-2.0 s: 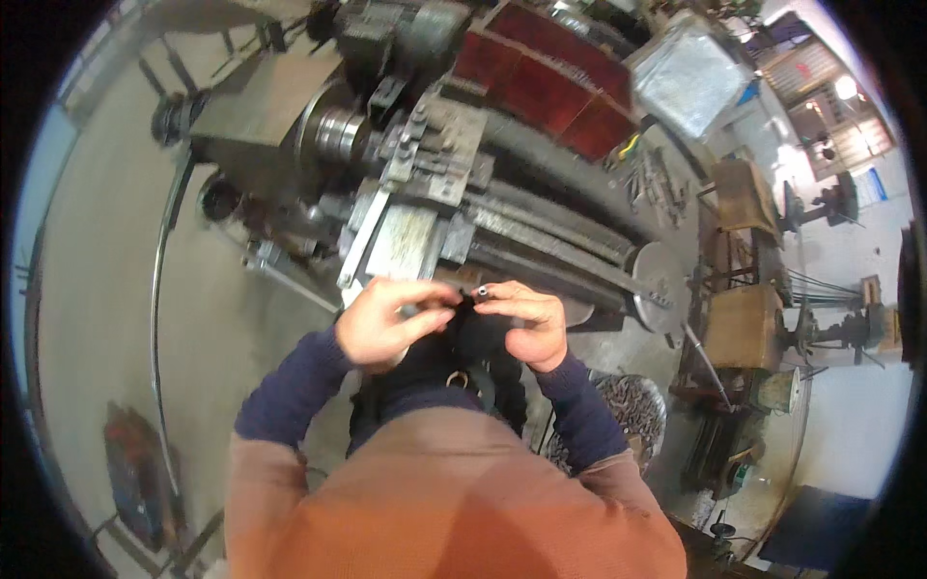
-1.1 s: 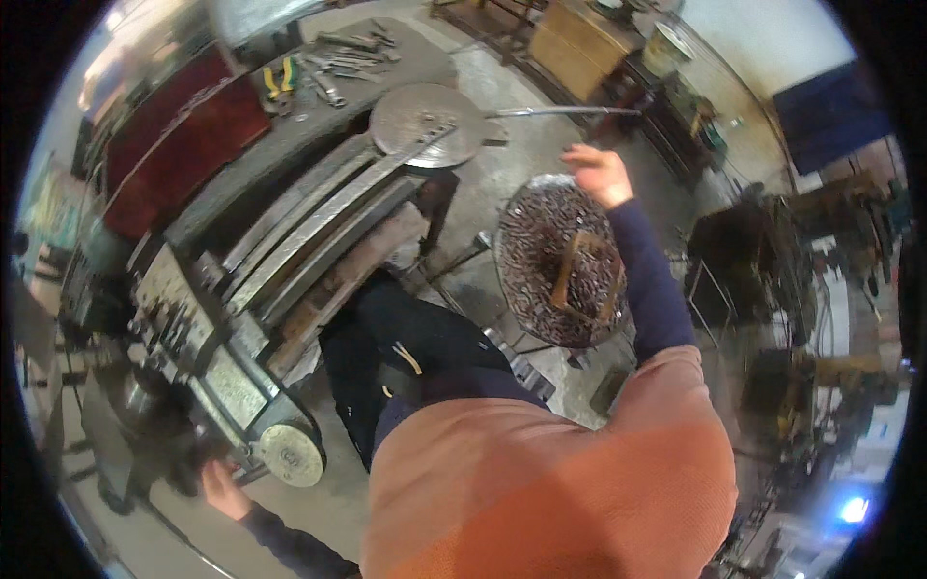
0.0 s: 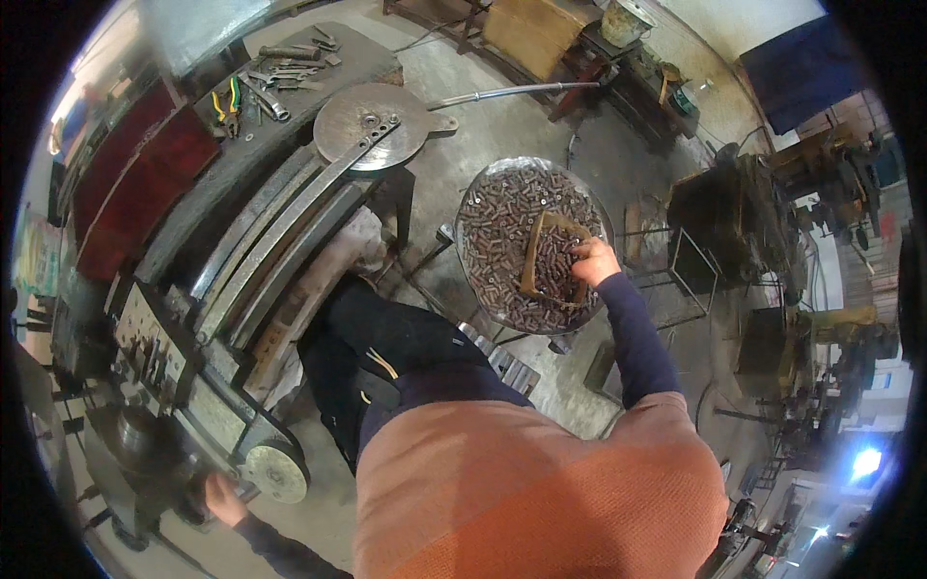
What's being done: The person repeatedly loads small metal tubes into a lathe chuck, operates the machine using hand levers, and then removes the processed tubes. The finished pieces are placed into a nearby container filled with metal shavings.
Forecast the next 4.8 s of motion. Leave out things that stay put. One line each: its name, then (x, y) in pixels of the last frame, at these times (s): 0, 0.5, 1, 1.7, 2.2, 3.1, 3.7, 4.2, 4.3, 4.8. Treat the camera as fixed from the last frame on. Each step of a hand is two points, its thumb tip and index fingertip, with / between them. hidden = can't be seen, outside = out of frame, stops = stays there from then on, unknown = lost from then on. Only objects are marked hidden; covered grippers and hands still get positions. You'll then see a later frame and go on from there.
small metal tube: (575, 250) (343, 293) (255, 412) (247, 416) (256, 427) (255, 425) (229, 452) (232, 452) (229, 454) (146, 392)
long curved steel chuck lever: (181, 550) (181, 550) (181, 550) (181, 550) (181, 550) (181, 550) (181, 550) (181, 550) (181, 550) outside
left hand: (218, 473)/(216, 470) (223, 454)/(210, 438) (251, 424)/(273, 413) (245, 423)/(278, 416) (265, 431)/(267, 429) (259, 440)/(267, 432) (229, 464)/(248, 449) (237, 458)/(245, 444) (234, 460)/(241, 446) outside
right hand: (576, 266)/(572, 246) (396, 331)/(355, 298) (311, 443)/(265, 412) (306, 452)/(255, 418) (309, 434)/(269, 431) (299, 455)/(271, 426) (268, 459)/(237, 460) (272, 454)/(240, 462) (267, 455)/(239, 463) (154, 383)/(148, 380)

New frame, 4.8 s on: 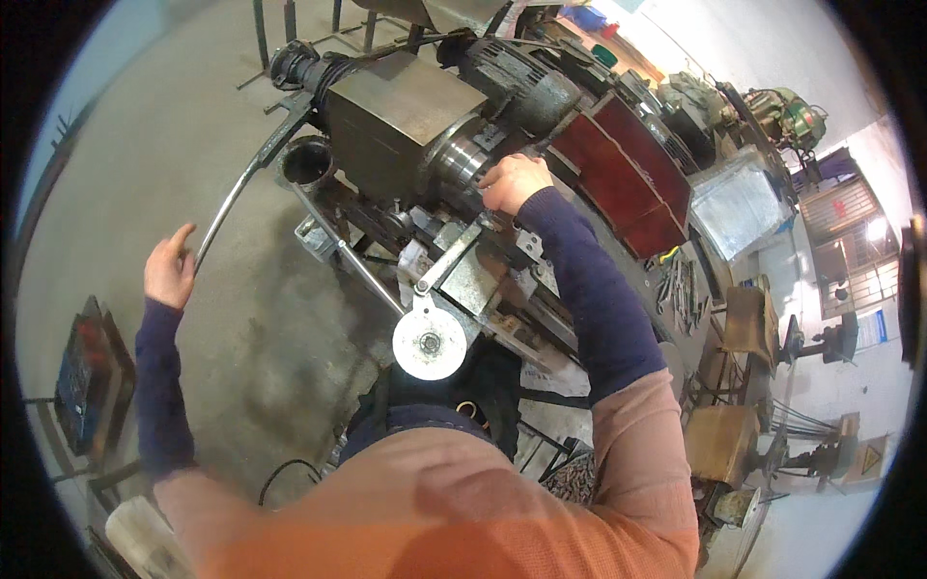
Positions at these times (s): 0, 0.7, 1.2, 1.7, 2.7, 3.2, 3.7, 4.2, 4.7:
long curved steel chuck lever: (213, 232) (183, 224) (177, 160) (194, 184) stops
steel lever with large grey disc: (682, 456) (682, 456) (682, 456) (682, 456) (664, 461) (645, 466) (667, 452) (645, 464) (674, 442)
left hand: (190, 252)/(190, 225) (176, 264)/(175, 254) (185, 182)/(186, 166) (299, 219)/(293, 212) (298, 205)/(295, 207) stops
right hand: (497, 201)/(490, 186) (508, 200)/(503, 189) (498, 199)/(493, 183) (654, 377)/(654, 357) (659, 470)/(661, 474) (634, 481)/(638, 485) (662, 462)/(668, 464) (636, 477)/(640, 484) (670, 454)/(677, 456)

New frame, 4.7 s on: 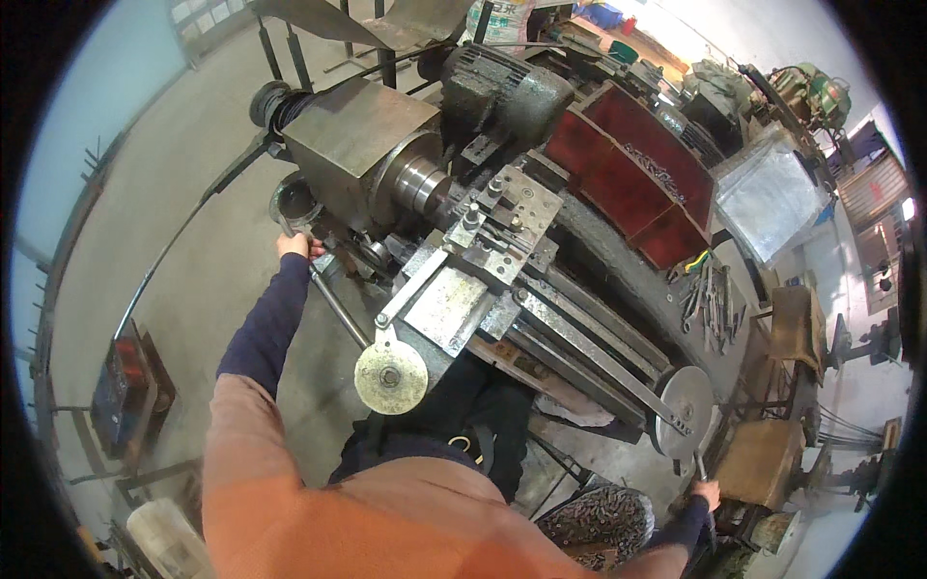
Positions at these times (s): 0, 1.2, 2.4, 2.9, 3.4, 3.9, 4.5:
small metal tube: hidden hidden (437, 261) (452, 336) (456, 350) (451, 348) (442, 266)
steel lever with large grey disc: (702, 478) (700, 506) stops
left hand: (311, 233)/(310, 230) (320, 263)/(314, 257) (272, 262)/(265, 252) (439, 321)/(453, 338) (444, 341)/(453, 363) (450, 347)/(441, 357) (359, 285)/(364, 276)
right hand: (698, 490)/(706, 492) (649, 374)/(654, 342) (440, 299)/(438, 274) (461, 388)/(447, 360) (466, 410)/(450, 364) (456, 403)/(442, 361) (471, 295)/(448, 269)

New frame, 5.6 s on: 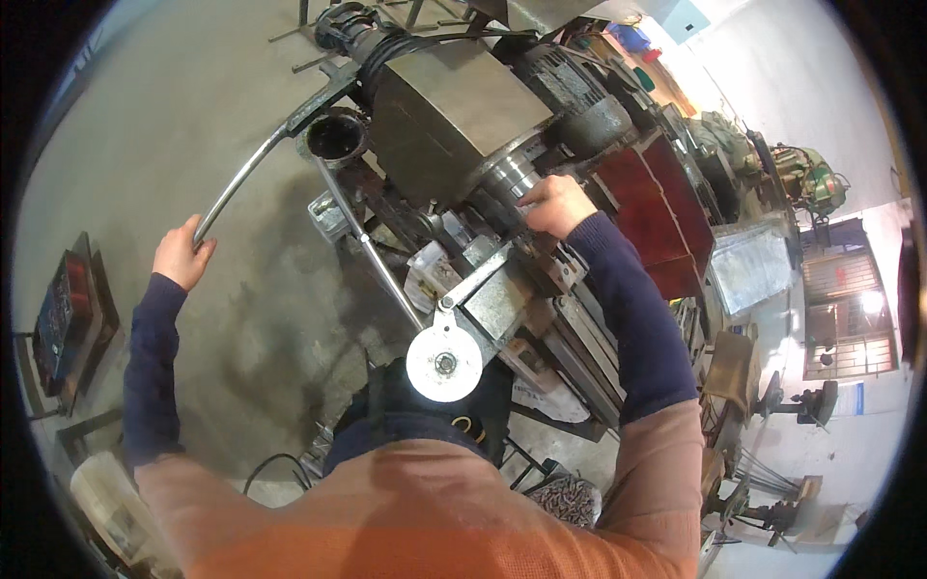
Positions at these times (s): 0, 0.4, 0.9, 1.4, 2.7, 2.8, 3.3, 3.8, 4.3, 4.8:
long curved steel chuck lever: (216, 210) (176, 147) (203, 141) stops
straight steel lever with brass disc: (371, 249) (371, 249) (371, 249) (371, 249) (352, 287) (337, 309) (325, 314) stops
steel lever with large grey disc: (667, 498) (667, 498) (667, 498) (649, 475) (627, 484) (621, 489) (610, 500) (620, 492) (659, 477) (666, 479)
steel tool carriage block: (576, 240) (576, 240) (576, 240) (520, 226) (525, 230) (514, 238) (505, 252) (499, 241) (487, 248) (516, 258)
small metal switch handle: hidden hidden (307, 203) (292, 193) (323, 202) (323, 202) (323, 202) (323, 202) (317, 196) (327, 202)
left hand: (206, 243)/(197, 229) (146, 175)/(150, 165) (303, 205)/(295, 198) (294, 201)/(294, 186) (271, 210)/(269, 216) (244, 240)/(244, 246) (225, 267)/(228, 266) (228, 262)/(230, 265) (295, 206)/(293, 188) (323, 214)/(314, 211)
right hand: (531, 217)/(519, 202) (535, 220)/(525, 205) (620, 327)/(625, 299) (644, 478)/(656, 467) (619, 498)/(623, 503) (613, 502)/(615, 508) (598, 511)/(599, 518) (610, 503)/(614, 511) (647, 478)/(664, 477) (652, 476)/(661, 467)

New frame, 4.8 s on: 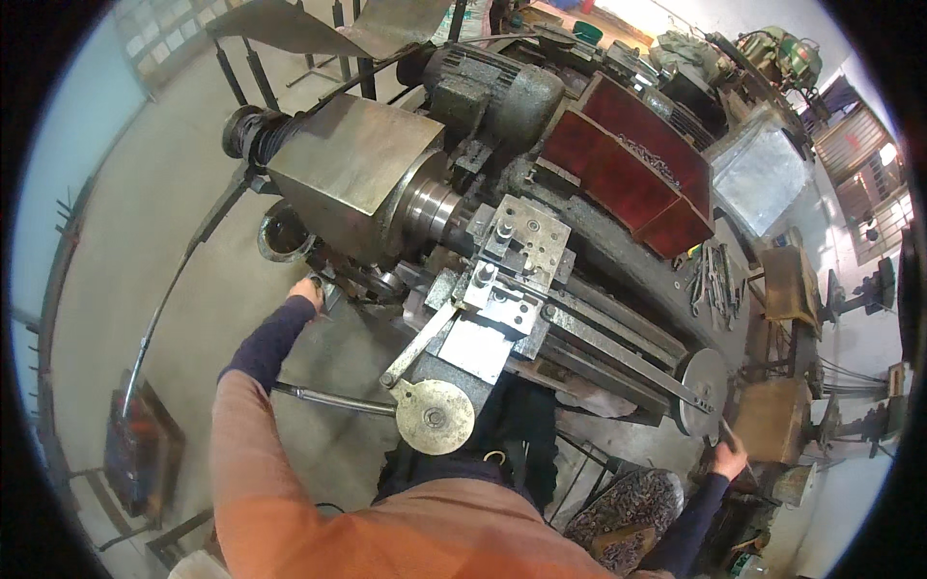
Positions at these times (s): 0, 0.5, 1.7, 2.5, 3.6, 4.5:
small metal tube: hidden hidden (523, 422) (527, 441) (539, 433) hidden
small metal switch handle: (313, 282) (293, 279) (312, 298) stops
left hand: (319, 291)/(311, 290) (298, 280)/(292, 269) (459, 429)/(472, 399) (517, 449)/(525, 435) (522, 435)/(533, 432) (314, 332)/(318, 319)
right hand: (723, 444)/(730, 431) (583, 278)/(574, 240) (541, 471)/(518, 425) (542, 479)/(526, 452) (551, 471)/(542, 446) (627, 418)/(651, 391)

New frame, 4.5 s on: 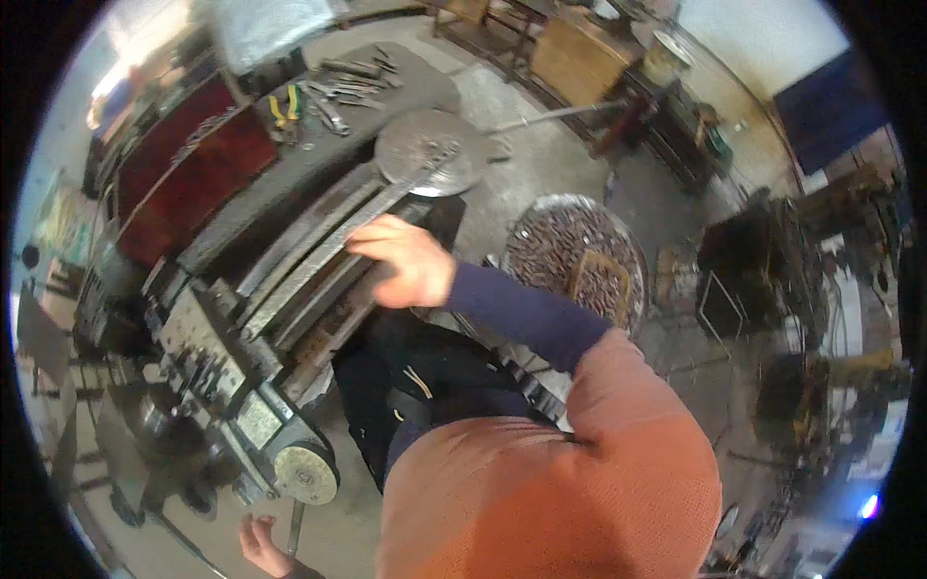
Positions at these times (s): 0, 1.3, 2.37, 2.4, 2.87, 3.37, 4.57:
small metal tube: hidden (596, 268) (308, 416) (309, 416) (310, 420) (313, 419) (278, 454)
left hand: (249, 511)/(244, 502) (237, 497)/(233, 487) (297, 428)/(325, 425) (298, 428)/(325, 426) (301, 432)/(323, 427) (307, 433)/(325, 426) (269, 460)/(298, 457)
right hand: (389, 284)/(369, 246) (598, 294)/(590, 276) (363, 446)/(321, 419) (364, 446)/(321, 419) (357, 444)/(322, 421) (360, 438)/(327, 417) (324, 493)/(286, 453)

